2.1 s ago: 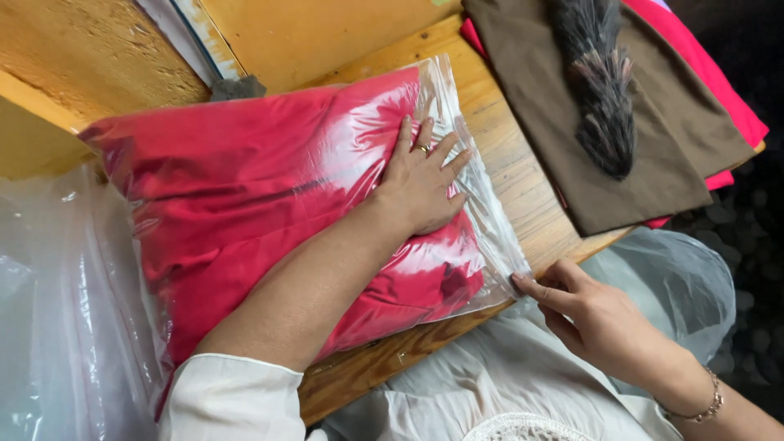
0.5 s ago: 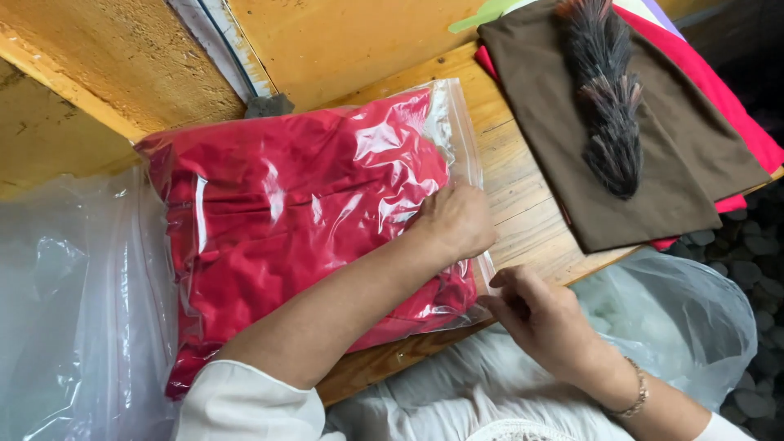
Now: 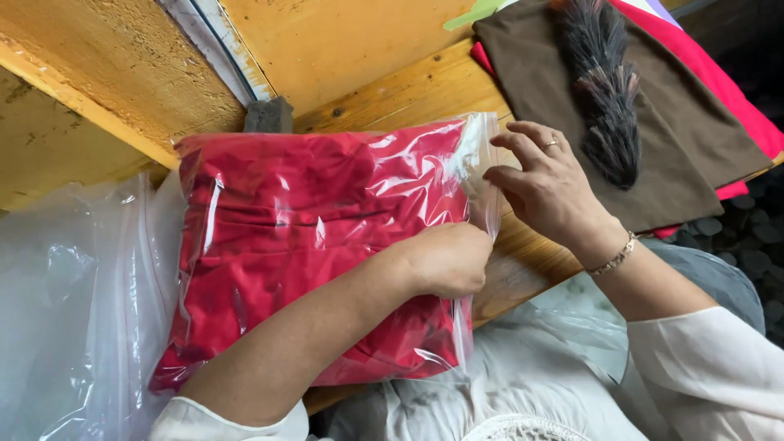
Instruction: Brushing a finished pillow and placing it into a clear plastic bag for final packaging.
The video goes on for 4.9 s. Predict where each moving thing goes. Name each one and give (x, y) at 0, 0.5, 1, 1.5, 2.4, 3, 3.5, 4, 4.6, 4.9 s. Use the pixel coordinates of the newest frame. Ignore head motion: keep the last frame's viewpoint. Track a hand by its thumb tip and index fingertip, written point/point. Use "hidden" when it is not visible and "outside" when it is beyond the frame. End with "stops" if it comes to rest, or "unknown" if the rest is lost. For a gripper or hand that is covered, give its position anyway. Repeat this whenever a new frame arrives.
red pillow in clear zip bag: (325, 251) (329, 246) (335, 242) (338, 242) (334, 254) (333, 252) (329, 249) stops
left hand: (478, 278)/(472, 277) (478, 284)/(463, 282) (505, 265)/(480, 270) (544, 244)/(512, 254) (469, 103)/(467, 110) (471, 99)/(456, 107) (439, 68)/(428, 83) (416, 56)/(405, 66) (425, 60)/(417, 72) (424, 69)/(419, 77)
right hand: (494, 179)/(491, 179) (497, 138)/(502, 143) (506, 122)/(505, 129) (486, 106)/(488, 114) (471, 122)/(474, 127) (469, 138)/(484, 155) (505, 221)/(518, 236) (545, 283)/(556, 304) (563, 280)/(560, 293) (559, 282)/(577, 307)

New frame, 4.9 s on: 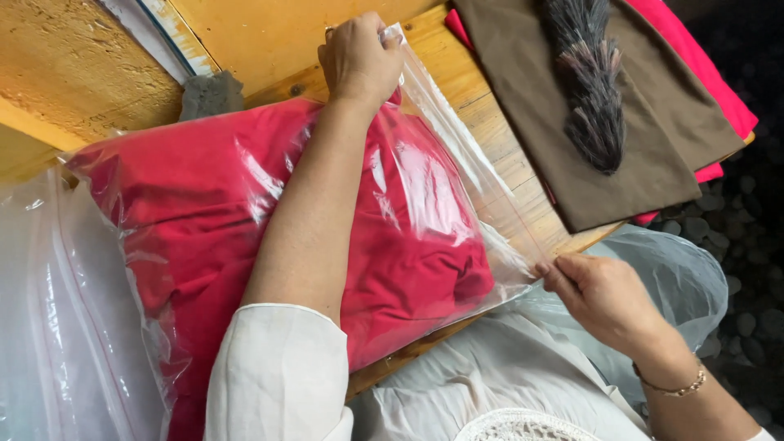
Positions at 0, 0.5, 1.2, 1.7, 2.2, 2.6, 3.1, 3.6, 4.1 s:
left hand: (389, 36)/(385, 45) (454, 138)/(451, 126) (467, 144)/(443, 99) (467, 141)/(446, 98) (461, 126)/(444, 96) (465, 127)/(445, 96) (459, 131)/(444, 96) (467, 128)/(446, 96) (467, 130)/(447, 97)
right hand: (540, 271)/(557, 294) (467, 237)/(472, 179) (487, 276)/(493, 217) (526, 290)/(520, 254) (460, 203)/(466, 161) (496, 291)/(501, 232) (515, 263)/(505, 228) (481, 219)/(483, 177) (527, 298)/(510, 259)

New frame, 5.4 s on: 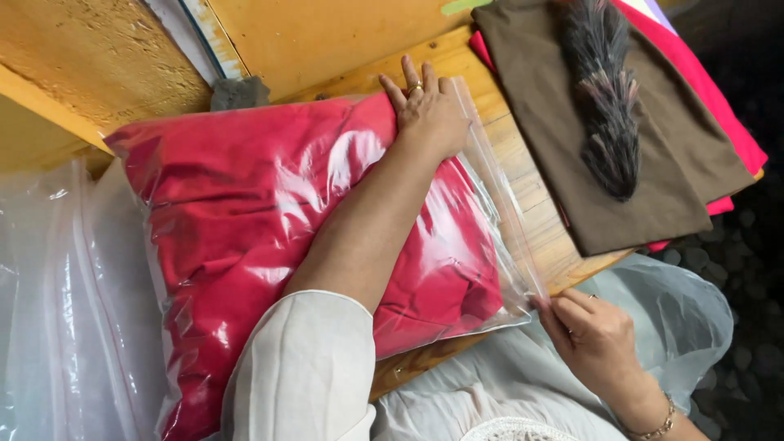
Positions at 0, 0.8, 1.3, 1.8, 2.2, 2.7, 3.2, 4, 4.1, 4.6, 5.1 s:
red pillow in clear zip bag: (312, 239) (422, 214) (477, 208) (460, 235) (455, 223) (464, 224) (383, 224) (397, 228) (407, 231) (409, 230) (413, 222)
left hand: (453, 123)/(445, 78) (336, 123)/(287, 125) (405, 288)/(321, 213) (433, 182)/(403, 128) (434, 200)/(403, 150) (419, 209)/(338, 151) (257, 190)/(319, 123) (466, 326)/(471, 229) (449, 332)/(468, 227) (438, 250)/(406, 179) (387, 176)/(343, 118)
right hand: (538, 301)/(565, 328) (637, 104)/(700, 58) (544, 117)/(545, 52) (440, 185)/(449, 117) (441, 186)/(449, 131) (516, 141)/(551, 90) (534, 253)/(523, 220) (509, 108)/(535, 107) (531, 135)/(559, 133) (553, 128)/(563, 137) (510, 46)/(519, 52)

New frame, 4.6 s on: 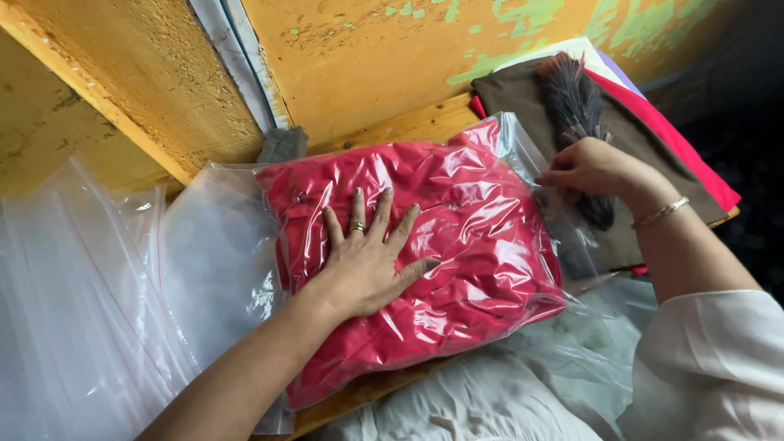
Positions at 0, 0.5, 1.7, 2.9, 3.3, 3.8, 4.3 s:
dark feather duster: (579, 129) (579, 129) (606, 109) (500, 198) (490, 226) (533, 248) (334, 298)
left hand: (436, 260)/(412, 207) (397, 204)/(365, 161) (400, 254)/(364, 206) (422, 266)/(381, 213) (396, 273)/(350, 206) (409, 271)/(365, 212) (453, 316)/(426, 256)
right hand: (541, 173)/(552, 181) (504, 110)/(511, 115) (632, 148)/(634, 129) (568, 210)/(549, 195) (567, 268)/(551, 238) (612, 282)/(601, 250) (496, 205)/(473, 189)

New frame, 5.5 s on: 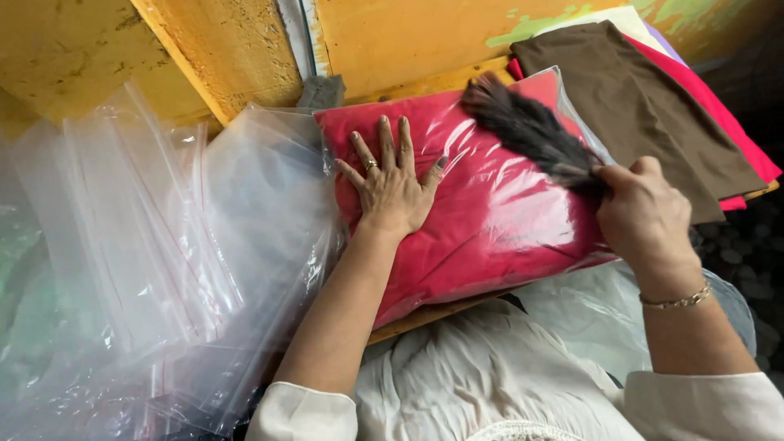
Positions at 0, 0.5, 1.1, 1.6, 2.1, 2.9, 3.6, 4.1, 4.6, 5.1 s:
red pillow in clear zip bag: (459, 196) (464, 199) (469, 205) (502, 179) (494, 182) (529, 162) (482, 168) (474, 174) (472, 170) (494, 190)
dark feather duster: (537, 135) (598, 136) (583, 109) (651, 54) (651, 154) (565, 79) (632, 167) (483, 167) (467, 131) (537, 173)
left hand: (442, 160)/(401, 120) (423, 147)/(390, 123) (387, 170)/(360, 163) (419, 174)/(366, 168) (465, 197)/(425, 154) (459, 188)/(405, 130) (496, 252)/(469, 189) (495, 238)/(451, 211) (496, 240)/(460, 183) (433, 170)/(406, 129)
right hand: (614, 195)/(594, 175) (633, 200)/(635, 183) (620, 193)/(621, 180) (677, 124)/(707, 88) (698, 209)/(701, 205) (633, 153)/(659, 81) (675, 231)/(668, 210) (587, 196)/(558, 174) (555, 153)/(534, 145) (607, 220)/(612, 186)

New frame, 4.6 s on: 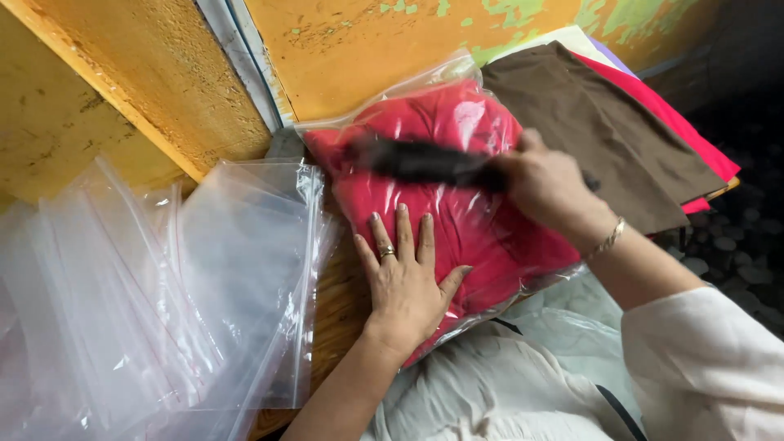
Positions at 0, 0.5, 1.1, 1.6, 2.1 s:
red pillow in clear zip bag: (435, 202) (460, 217) (453, 245) (462, 233) (467, 234)
dark feather duster: (429, 163) (502, 195) (454, 83) (527, 141) (563, 131)
left hand: (466, 267)/(425, 215) (398, 205)/(369, 169) (442, 248)/(415, 253) (462, 211)/(413, 169) (437, 190)/(400, 167)
right hand: (514, 175)/(495, 170) (573, 235)/(574, 201) (505, 131)/(513, 107) (594, 195)/(579, 176) (621, 165)/(611, 158)

